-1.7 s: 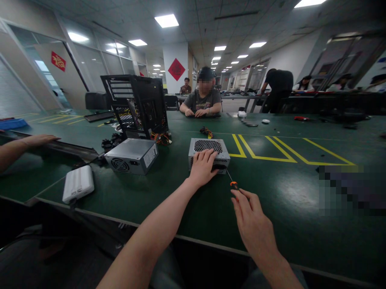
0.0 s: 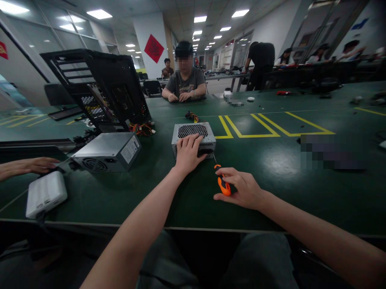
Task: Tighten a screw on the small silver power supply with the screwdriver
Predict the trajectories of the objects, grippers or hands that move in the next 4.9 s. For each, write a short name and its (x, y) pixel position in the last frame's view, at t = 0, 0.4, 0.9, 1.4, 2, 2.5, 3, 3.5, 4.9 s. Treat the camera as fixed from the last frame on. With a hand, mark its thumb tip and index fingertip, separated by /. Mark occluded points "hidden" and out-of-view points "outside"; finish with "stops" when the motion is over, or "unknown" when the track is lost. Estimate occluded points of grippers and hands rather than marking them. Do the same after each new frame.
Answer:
left hand: (204, 154)/(203, 137) (203, 154)/(204, 138) (205, 154)/(206, 150) stops
right hand: (217, 199)/(221, 184) (221, 195)/(215, 183) (221, 193)/(214, 185) (219, 187)/(218, 181) (221, 186)/(218, 180) (218, 186)/(222, 172) (223, 186)/(221, 183) (221, 185)/(221, 175) (223, 183)/(221, 178)

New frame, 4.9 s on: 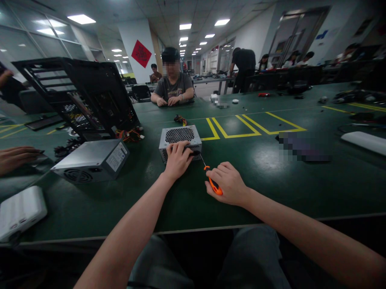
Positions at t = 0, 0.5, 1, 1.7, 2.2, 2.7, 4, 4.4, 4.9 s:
left hand: (192, 156)/(192, 153) (192, 156)/(191, 152) (191, 156)/(189, 143) (191, 156)/(191, 142) (191, 156)/(191, 142) (191, 156)/(190, 142) (190, 155)/(190, 141) (189, 155)/(189, 142) (186, 155)/(186, 141)

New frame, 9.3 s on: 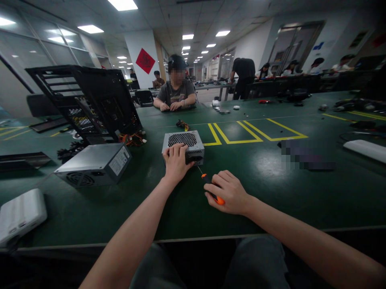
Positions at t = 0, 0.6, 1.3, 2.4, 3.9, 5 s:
orange and black screwdriver: (207, 181) (213, 180) (213, 178) (220, 175) (215, 180) (213, 178)
right hand: (208, 194)/(206, 190) (212, 189)/(210, 187) (211, 189)/(211, 185) (221, 184)/(214, 177) (214, 187)/(215, 182) (215, 190)/(210, 180)

